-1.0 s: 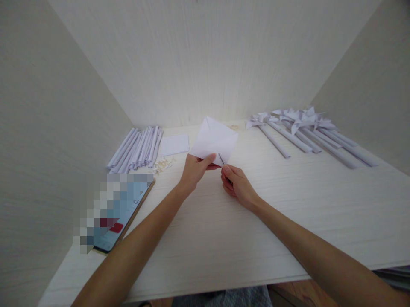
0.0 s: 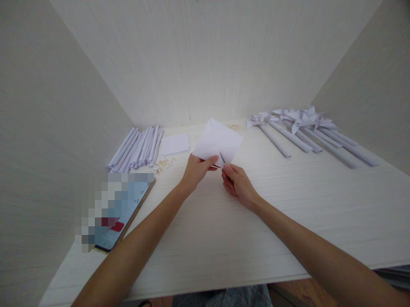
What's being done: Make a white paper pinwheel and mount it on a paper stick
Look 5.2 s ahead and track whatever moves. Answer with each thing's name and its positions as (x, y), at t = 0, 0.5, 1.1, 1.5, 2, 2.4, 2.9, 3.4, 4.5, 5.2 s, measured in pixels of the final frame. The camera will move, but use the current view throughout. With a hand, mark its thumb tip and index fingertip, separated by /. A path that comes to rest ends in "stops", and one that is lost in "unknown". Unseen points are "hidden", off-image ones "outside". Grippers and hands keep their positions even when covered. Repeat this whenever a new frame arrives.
white paper square: (218, 142) (220, 142) (220, 144) (219, 144) (221, 144) (220, 144) (219, 149) (199, 132) (209, 136) (210, 136)
small metal scissors: (225, 164) (226, 163) (226, 164) (226, 164) (226, 166) (227, 166) (232, 170) (228, 163) (224, 164) (224, 165)
left hand: (221, 156)/(219, 153) (223, 158)/(219, 154) (223, 158)/(220, 155) (223, 159)/(220, 155) (223, 159)/(220, 154) (219, 155)/(215, 152) (213, 158)/(207, 161) (207, 146)/(204, 153) (216, 150)/(214, 151) (217, 151)/(213, 150)

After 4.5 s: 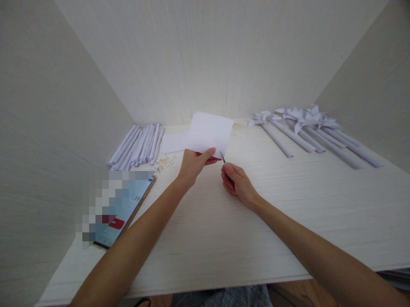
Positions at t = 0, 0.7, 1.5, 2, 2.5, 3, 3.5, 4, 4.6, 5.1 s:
left hand: (217, 149)/(215, 150) (218, 149)/(214, 148) (218, 150)/(214, 147) (218, 149)/(215, 148) (218, 150)/(215, 151) (219, 150)/(215, 152) (218, 150)/(215, 151) (219, 151)/(218, 156) stops

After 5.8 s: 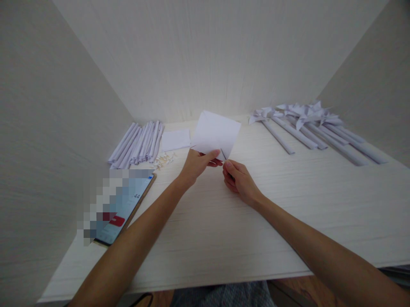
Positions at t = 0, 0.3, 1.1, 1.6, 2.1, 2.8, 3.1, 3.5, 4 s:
white paper square: (216, 135) (217, 135) (219, 138) (220, 139) (221, 140) (222, 140) (221, 140) (208, 135) (206, 149)
small metal scissors: (226, 160) (227, 160) (227, 160) (227, 160) (228, 160) (227, 160) (228, 161) (225, 159) (236, 158)
left hand: (222, 151)/(220, 155) (222, 152)/(220, 154) (224, 156)/(222, 157) (225, 157)/(222, 159) (225, 158)/(223, 160) (225, 158)/(223, 161) (225, 159)/(223, 161) (217, 150)/(214, 152) (216, 163)/(214, 166)

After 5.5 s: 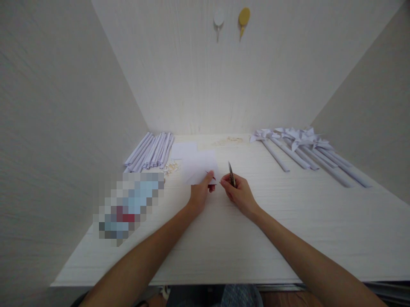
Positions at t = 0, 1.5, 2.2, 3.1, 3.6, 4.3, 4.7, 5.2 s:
white paper square: (201, 167) (208, 169) (208, 168) (209, 169) (199, 165) (193, 164) stops
small metal scissors: (231, 174) (231, 174) (231, 174) (230, 174) (227, 172) (219, 178) stops
left hand: (212, 170)/(211, 181) (218, 174)/(217, 187) (218, 175)/(217, 186) (219, 175)/(219, 184) (211, 170)/(213, 176) (209, 167)/(211, 170) stops
right hand: (219, 180)/(223, 184) (220, 177)/(224, 185) (219, 179)/(225, 184) (221, 179)/(227, 184) (225, 173)/(221, 179) (218, 181)/(219, 191) (216, 181)/(223, 192) (216, 181)/(224, 193)

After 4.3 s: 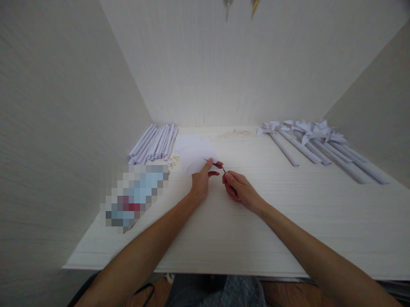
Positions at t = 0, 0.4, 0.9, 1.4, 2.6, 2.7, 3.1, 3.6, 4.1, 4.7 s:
white paper square: (197, 156) (199, 155) (199, 155) (199, 155) (211, 158) (213, 158) (220, 154) (223, 160) (215, 154) (210, 153)
small metal scissors: (224, 171) (224, 172) (224, 172) (224, 173) (237, 168) (238, 168) (249, 163) (258, 160) (235, 168) (235, 168)
left hand: (214, 159)/(216, 162) (215, 160)/(218, 163) (216, 160)/(218, 163) (216, 160)/(217, 164) (224, 164)/(220, 164) (222, 163)/(218, 161) (217, 161)/(214, 162) (230, 171)/(225, 170) (226, 164)/(220, 168) (221, 162)/(217, 166)
right hand: (223, 173)/(224, 183) (222, 173)/(228, 185) (221, 174)/(229, 186) (221, 173)/(229, 186) (221, 174)/(227, 178) (222, 174)/(228, 177) (234, 167)/(240, 171) (242, 160)/(249, 167) (223, 174)/(228, 181) (224, 176)/(226, 179)

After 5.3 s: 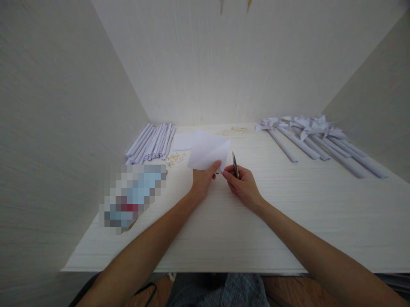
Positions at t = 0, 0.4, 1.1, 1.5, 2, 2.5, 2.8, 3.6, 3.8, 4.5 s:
white paper square: (209, 152) (211, 153) (213, 153) (214, 154) (214, 154) (215, 156) (214, 159) (197, 152) stops
small metal scissors: (235, 165) (235, 166) (236, 166) (237, 165) (238, 164) (239, 164) (240, 165) (222, 169) stops
left hand: (220, 161)/(215, 164) (223, 163)/(217, 165) (224, 163)/(219, 167) (224, 164)/(219, 168) (225, 165)/(220, 165) (226, 165)/(221, 163) (225, 165)/(222, 167) (210, 155)/(211, 157) (212, 155)/(212, 159) (213, 157)/(212, 159)
right hand: (222, 172)/(224, 174) (220, 173)/(226, 174) (222, 169)/(228, 174) (223, 168)/(229, 175) (223, 169)/(230, 176) (223, 169)/(228, 174) (224, 169)/(230, 174) (220, 170)/(220, 181) (219, 171)/(222, 183) (218, 171)/(227, 185)

